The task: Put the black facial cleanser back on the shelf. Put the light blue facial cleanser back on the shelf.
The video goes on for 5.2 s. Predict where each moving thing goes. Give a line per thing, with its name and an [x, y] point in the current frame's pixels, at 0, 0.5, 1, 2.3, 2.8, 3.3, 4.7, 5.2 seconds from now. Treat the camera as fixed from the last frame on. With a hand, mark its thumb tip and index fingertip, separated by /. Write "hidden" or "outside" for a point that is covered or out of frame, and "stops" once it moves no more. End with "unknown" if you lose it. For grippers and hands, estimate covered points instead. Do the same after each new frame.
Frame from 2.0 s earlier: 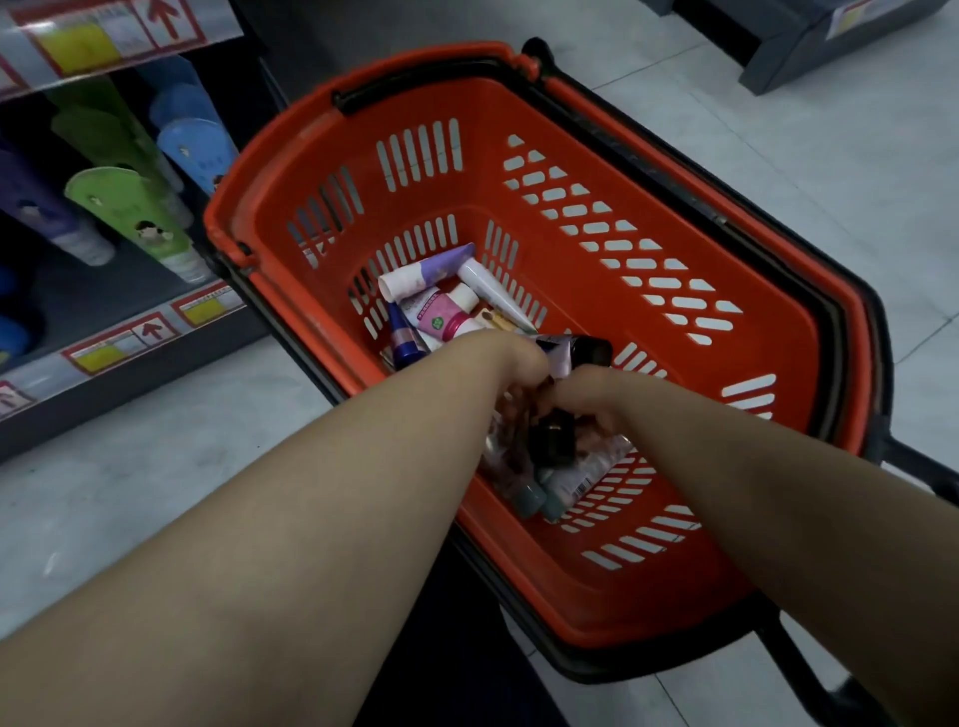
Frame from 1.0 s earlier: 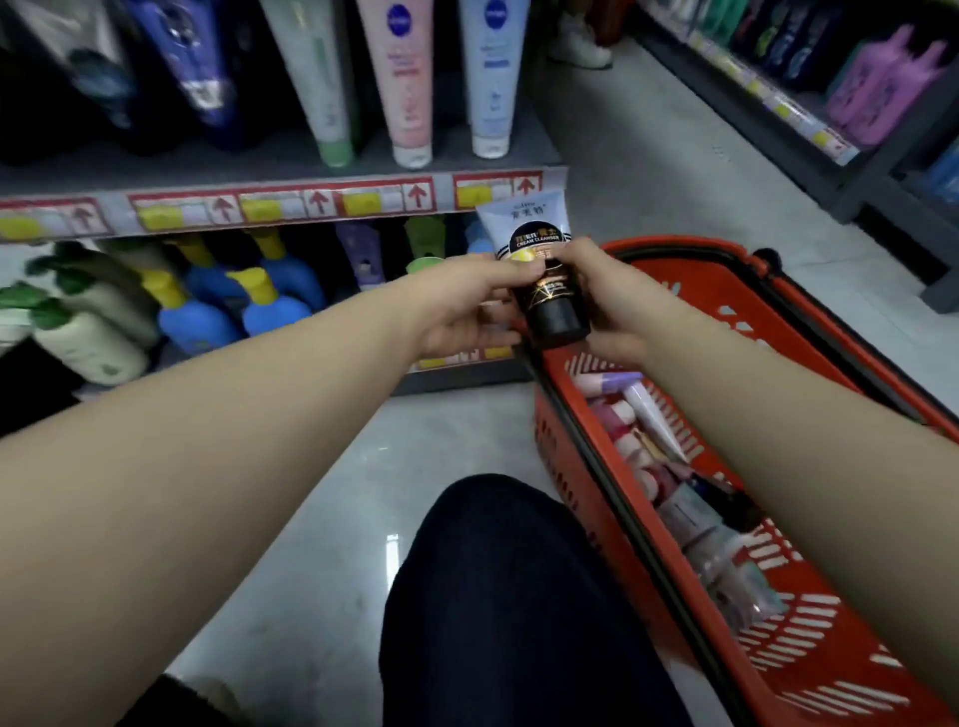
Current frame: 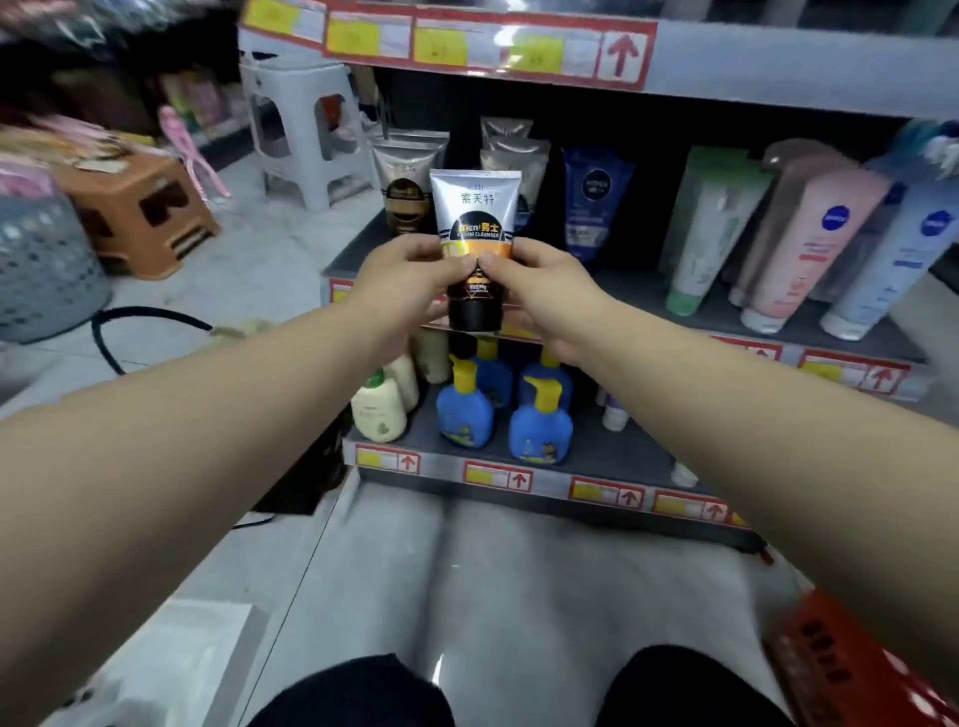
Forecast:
black and silver facial cleanser tube: [475, 247] [395, 192] [391, 206] hidden hidden hidden hidden hidden
left hand: [475, 262]/[472, 250] [390, 210]/[393, 185] [380, 238]/[385, 232] outside outside outside outside [953, 452]/[940, 454]
right hand: [477, 258]/[473, 252] [401, 208]/[408, 205] [409, 240]/[422, 225] outside outside outside outside outside/[919, 459]

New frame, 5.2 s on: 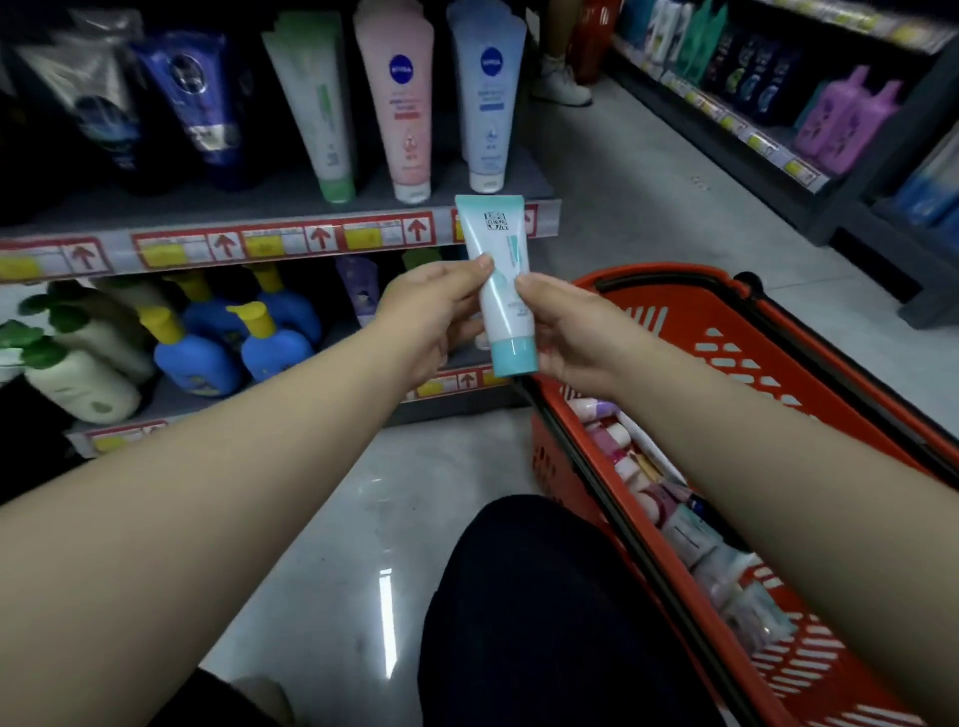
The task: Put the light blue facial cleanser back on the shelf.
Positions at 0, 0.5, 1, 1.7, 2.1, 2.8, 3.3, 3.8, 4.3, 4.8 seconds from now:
light blue facial cleanser tube: [501, 283] [378, 228] [403, 208] [363, 203] [221, 179] [150, 91] outside outside outside outside
left hand: [492, 262]/[495, 268] [377, 231]/[378, 202] [406, 226]/[394, 211] [358, 216]/[354, 193] [216, 194]/[214, 170] [156, 116]/[142, 90] outside outside outside outside
right hand: [510, 281]/[487, 277] [384, 242]/[375, 238] [421, 226]/[410, 207] [377, 229]/[375, 216] [245, 204]/[246, 190] [189, 128]/[189, 109] outside outside outside outside

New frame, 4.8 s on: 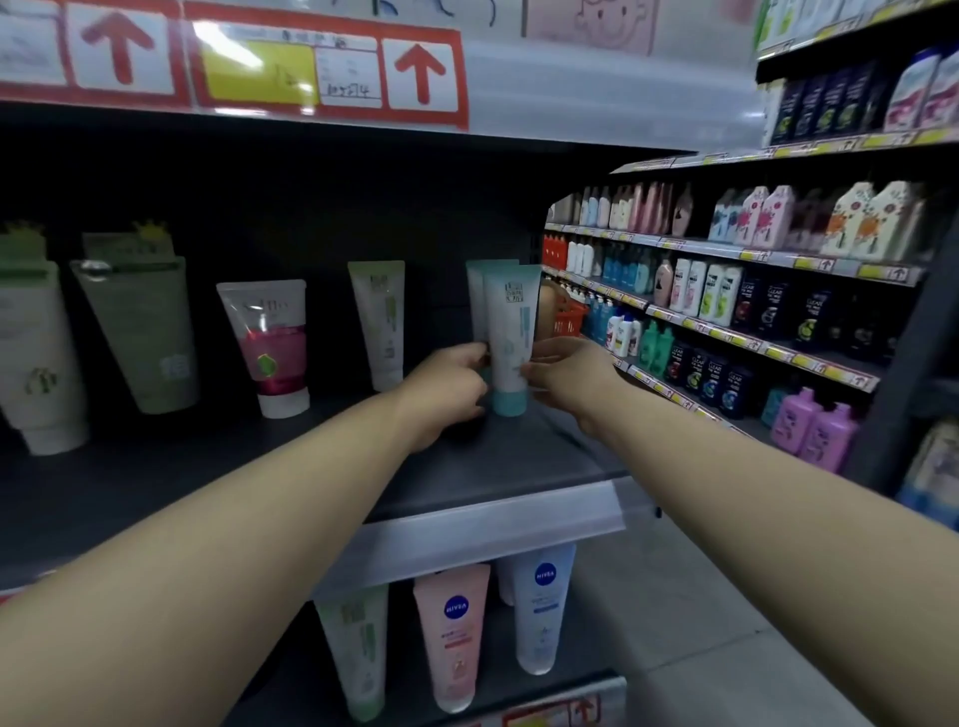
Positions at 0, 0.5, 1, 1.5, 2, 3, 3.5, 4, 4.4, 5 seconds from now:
light blue facial cleanser tube: hidden hidden outside outside outside outside outside outside [625, 655] [535, 360]
left hand: [484, 395]/[512, 351] [508, 403]/[528, 346] outside/[727, 666] outside outside outside outside outside [616, 637]/[617, 595] [530, 408]/[522, 357]
right hand: [520, 368]/[522, 358] [580, 395]/[573, 352] outside/[711, 613] outside outside outside outside outside [612, 592]/[590, 590] [536, 392]/[537, 362]

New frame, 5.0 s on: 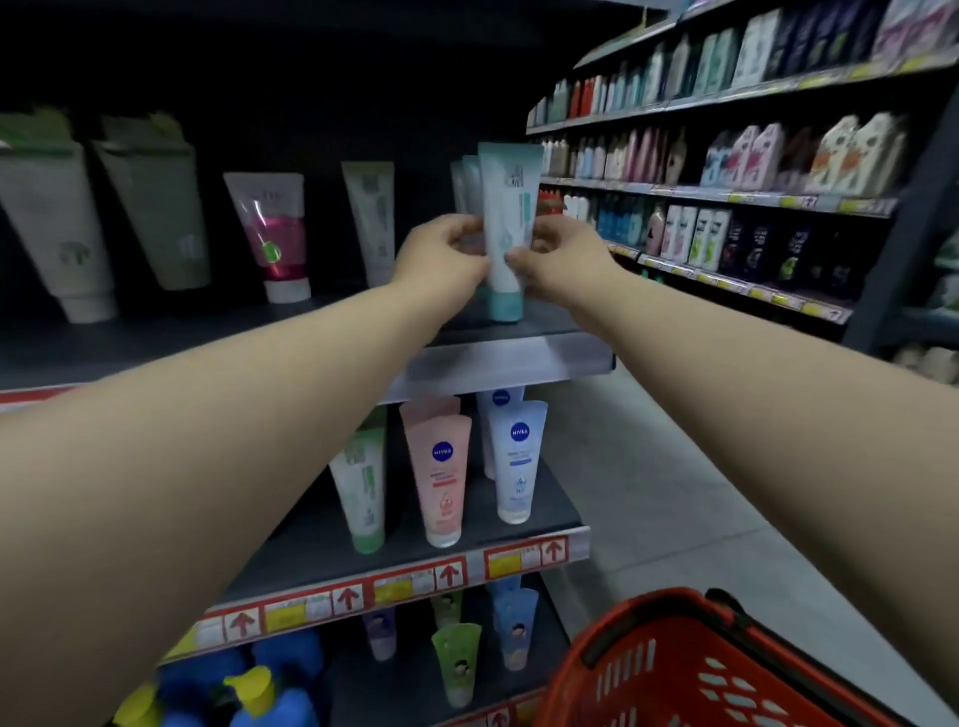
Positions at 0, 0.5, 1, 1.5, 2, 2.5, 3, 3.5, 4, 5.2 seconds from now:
light blue facial cleanser tube: [508, 232] [506, 235] [490, 225] stops
light blue facial cleanser tube: outside outside outside outside outside outside outside outside outside [562, 210]
left hand: [501, 263]/[496, 224] [488, 292]/[506, 245] [523, 330]/[534, 261] [651, 604]/[649, 505] outside/[695, 703] outside outside outside outside [544, 260]/[566, 219]
right hand: [508, 259]/[511, 238] [509, 266]/[514, 236] [568, 330]/[557, 260] [695, 630]/[657, 536] outside outside outside outside outside/[680, 726] [558, 248]/[550, 222]

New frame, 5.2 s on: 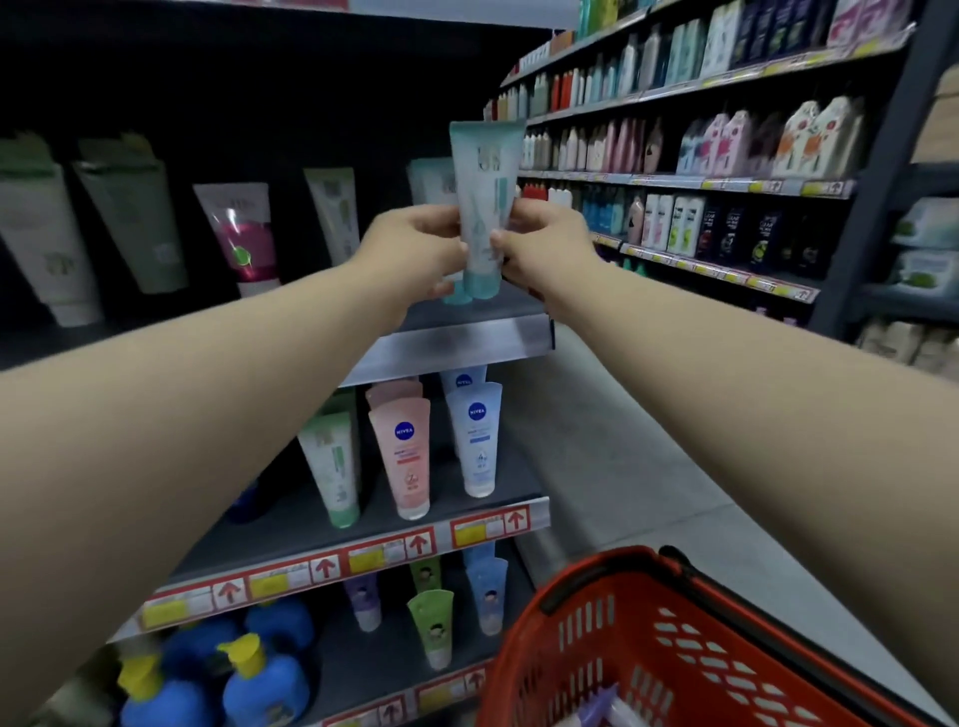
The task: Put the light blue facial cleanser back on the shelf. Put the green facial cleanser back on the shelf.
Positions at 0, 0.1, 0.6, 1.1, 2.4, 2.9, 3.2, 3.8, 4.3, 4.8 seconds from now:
light blue facial cleanser tube: [484, 208] [477, 216] [459, 233] [461, 225] stops
green and white facial cleanser tube: outside outside outside outside outside outside outside outside outside [555, 720]
left hand: [472, 253]/[488, 216] [467, 262]/[483, 222] [445, 283]/[456, 248] [433, 315]/[458, 273] outside outside outside outside outside [536, 654]/[551, 649]
right hand: [491, 242]/[485, 218] [486, 246]/[479, 222] [470, 266]/[473, 261] [482, 324]/[475, 261] outside outside outside outside outside [544, 658]/[527, 664]

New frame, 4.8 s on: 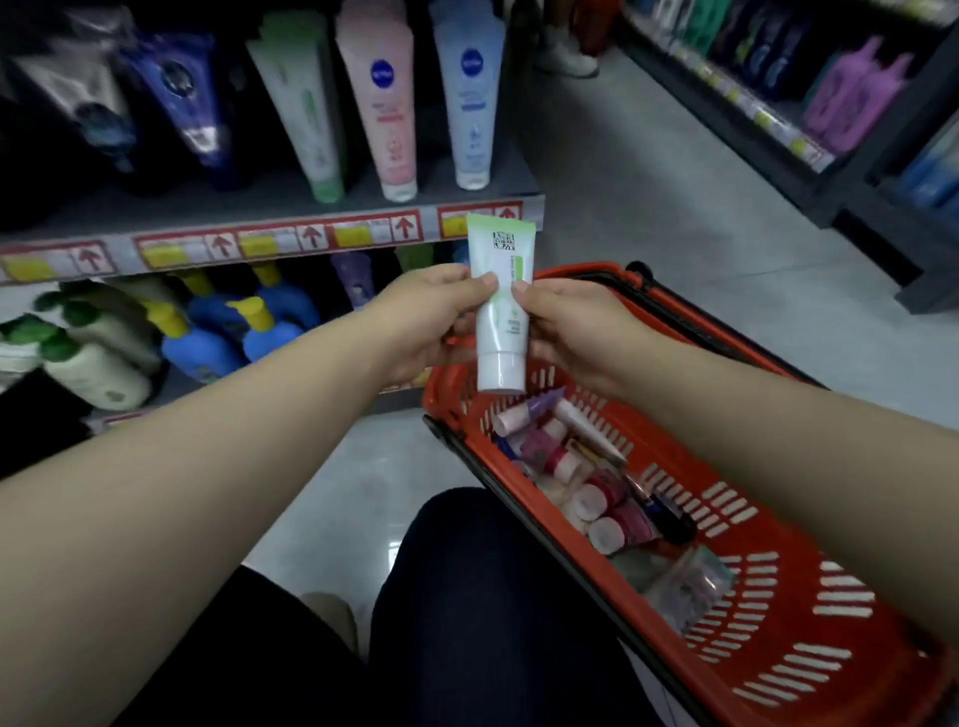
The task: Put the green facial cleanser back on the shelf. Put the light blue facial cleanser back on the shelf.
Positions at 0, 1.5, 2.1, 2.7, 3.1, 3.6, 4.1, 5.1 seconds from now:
green and white facial cleanser tube: [502, 303] outside outside outside outside outside hidden hidden
left hand: [498, 280]/[513, 280] outside outside outside outside [496, 129]/[499, 43] [627, 402]/[639, 349] [605, 483]/[599, 470]
right hand: [507, 291]/[491, 297] outside outside outside outside [514, 137]/[516, 60] [642, 408]/[652, 363] [674, 583]/[662, 573]

